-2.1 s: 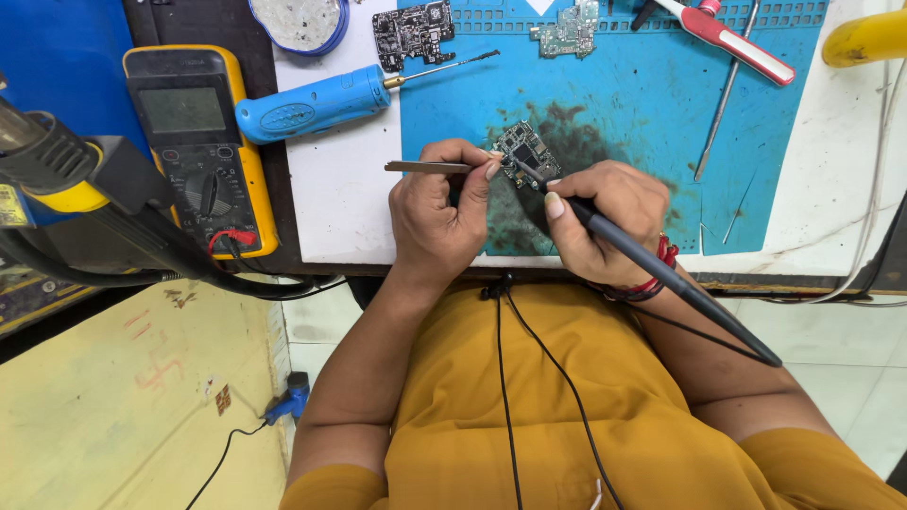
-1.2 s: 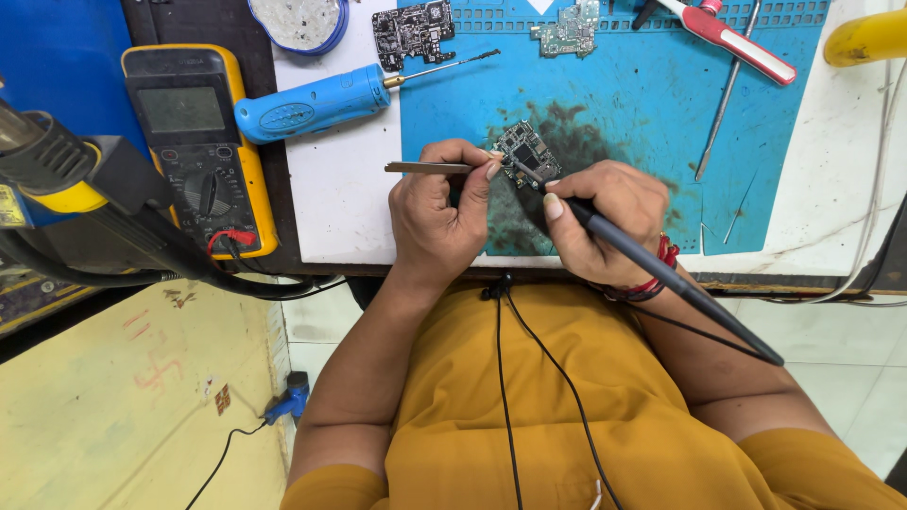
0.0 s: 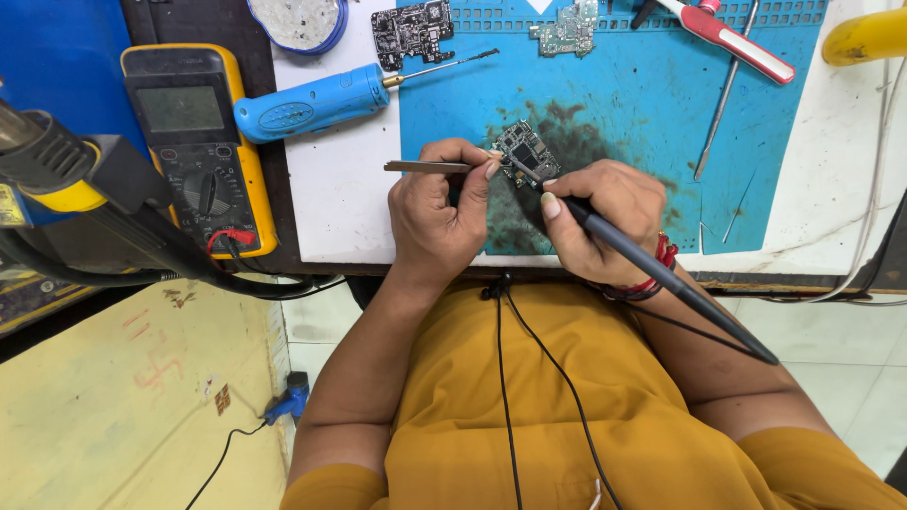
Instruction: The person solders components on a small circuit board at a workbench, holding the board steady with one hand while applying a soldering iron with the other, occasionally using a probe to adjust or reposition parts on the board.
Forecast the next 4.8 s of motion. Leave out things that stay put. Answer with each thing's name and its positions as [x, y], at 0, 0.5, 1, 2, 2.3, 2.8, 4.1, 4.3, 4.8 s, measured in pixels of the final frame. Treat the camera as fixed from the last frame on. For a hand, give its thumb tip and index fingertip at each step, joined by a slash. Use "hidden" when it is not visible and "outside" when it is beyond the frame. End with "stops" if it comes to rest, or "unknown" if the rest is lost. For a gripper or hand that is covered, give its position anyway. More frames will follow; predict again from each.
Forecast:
dark grey soldering iron: [632, 249] [634, 250] [641, 248] [629, 243] [622, 245] [614, 245] [641, 235] stops
metal tweezers: [441, 167] [440, 166] [429, 171] [221, 15] [215, 23] [211, 27] [440, 160] [440, 158] [433, 156]
left hand: [493, 160]/[481, 156] [493, 160]/[481, 156] [487, 162]/[472, 155] outside outside outside [491, 152]/[483, 149] [489, 152]/[482, 149] [484, 147]/[477, 144]
right hand: [549, 192]/[559, 189] [552, 194]/[561, 191] [559, 193]/[569, 189] [551, 186]/[558, 180] [548, 188]/[556, 180] [544, 191]/[555, 180] [564, 182]/[570, 188] stops

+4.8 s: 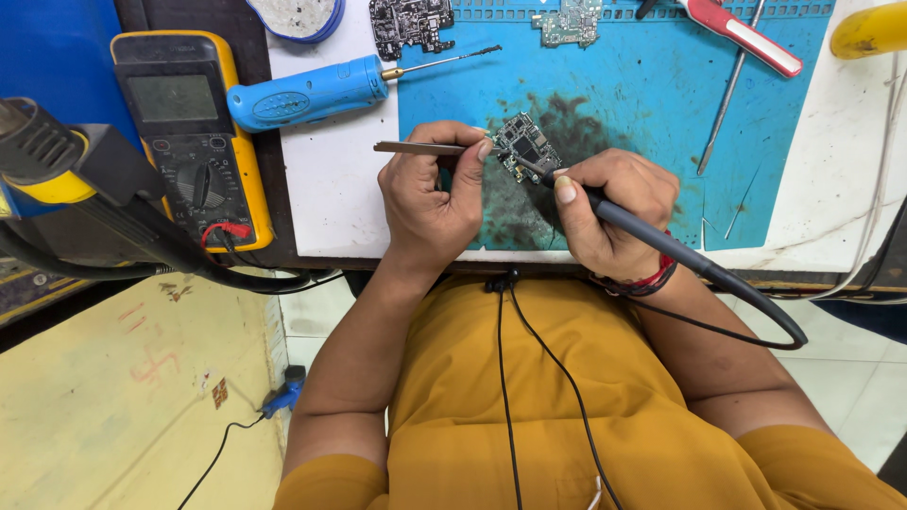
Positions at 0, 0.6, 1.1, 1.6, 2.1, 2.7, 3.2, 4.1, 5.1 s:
dark grey soldering iron: [642, 229] [642, 230] [647, 229] [646, 230] [647, 231] [644, 230] [645, 233] [605, 208] [650, 237]
right hand: [563, 172]/[571, 184] [565, 175]/[572, 184] [567, 172]/[576, 184] [569, 172]/[575, 183] [568, 171]/[577, 183] [565, 174]/[572, 180] [568, 174]/[576, 181] [561, 160]/[587, 132] [571, 183]/[581, 186]

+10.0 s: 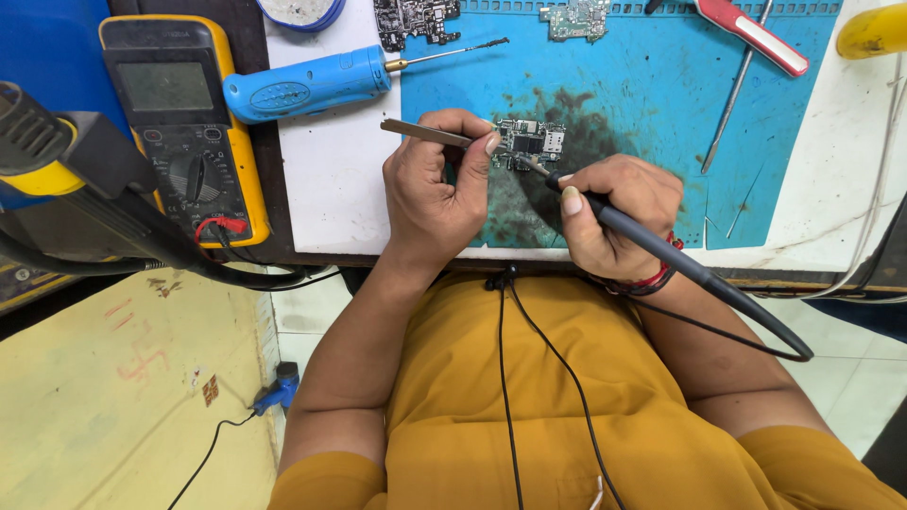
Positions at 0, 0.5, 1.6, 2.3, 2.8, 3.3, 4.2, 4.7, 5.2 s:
dark grey soldering iron: [648, 239] [648, 239] [650, 236] [650, 238] [656, 239] [656, 227] [655, 220] [657, 220] [650, 223]
metal tweezers: [437, 135] [436, 135] [436, 136] [434, 136] [434, 135] [469, 493] hidden hidden [406, 207]
left hand: [494, 133]/[483, 129] [494, 134]/[483, 130] [492, 133]/[482, 132] [492, 134]/[479, 130] [489, 136]/[476, 132] [573, 476]/[531, 439] outside outside/[652, 485] [439, 181]/[439, 164]
right hand: [569, 184]/[580, 185] [571, 183]/[580, 186] [577, 180]/[583, 186] [576, 179]/[583, 185] [578, 184]/[586, 187] [584, 171]/[589, 167] [588, 167]/[588, 160] [589, 165]/[592, 158] [582, 166]/[588, 166]

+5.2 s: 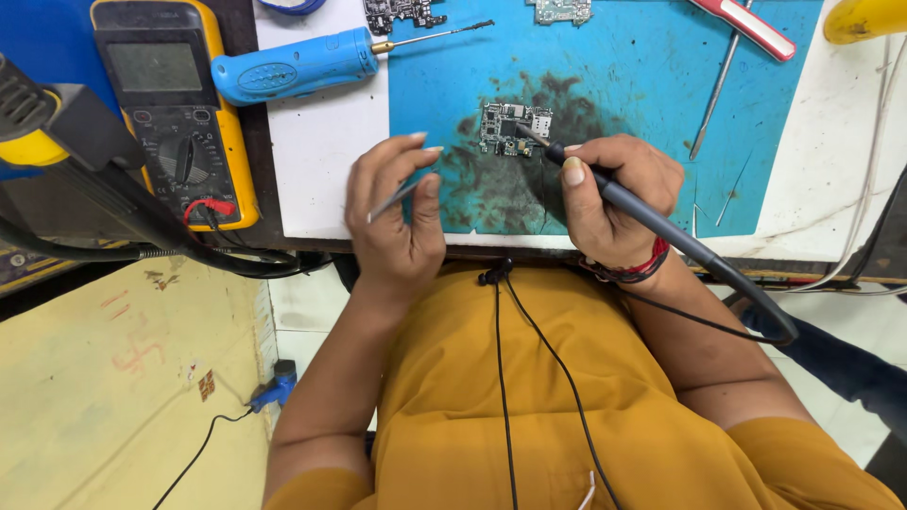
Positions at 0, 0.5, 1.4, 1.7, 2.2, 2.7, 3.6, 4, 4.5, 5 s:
dark grey soldering iron: [642, 214] [646, 218] [644, 219] [645, 219] [645, 220] [644, 220] [646, 218] [649, 218] [557, 177] [608, 186]
metal tweezers: [398, 197] [407, 143] [435, 145] [435, 145] [436, 146] [436, 147] [437, 147] [437, 147] [438, 148] [430, 148]
left hand: [431, 170]/[432, 154] [479, 138]/[469, 129] [492, 138]/[482, 131] stops
right hand: [574, 157]/[580, 157] [564, 161]/[572, 167] [564, 162]/[572, 171] [566, 163]/[574, 171] [566, 164]/[574, 173] [565, 164]/[573, 173] [566, 164]/[574, 173] [570, 158]/[575, 161] [515, 165]/[535, 105] [560, 138]/[593, 108]

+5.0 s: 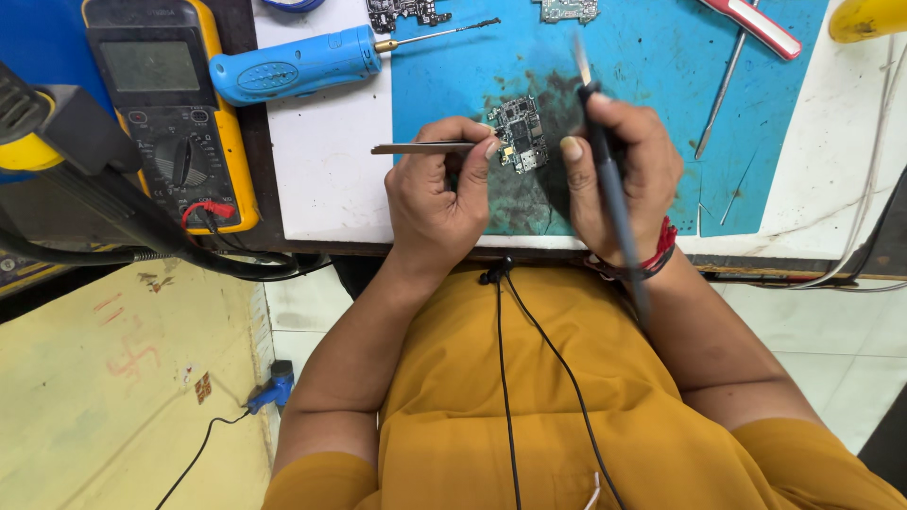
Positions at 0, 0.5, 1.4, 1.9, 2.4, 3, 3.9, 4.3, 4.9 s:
dark grey soldering iron: [611, 184] [637, 224] [634, 228] [636, 227] [630, 224] [628, 226] [640, 226] [650, 229] [637, 232]
right hand: [562, 137]/[595, 106] [558, 171]/[569, 169] [554, 171]/[568, 172] [555, 172]/[566, 173] [555, 167]/[565, 166] [549, 172]/[561, 172] [564, 168]/[573, 166] [569, 171]/[580, 177] [560, 171]/[571, 175]

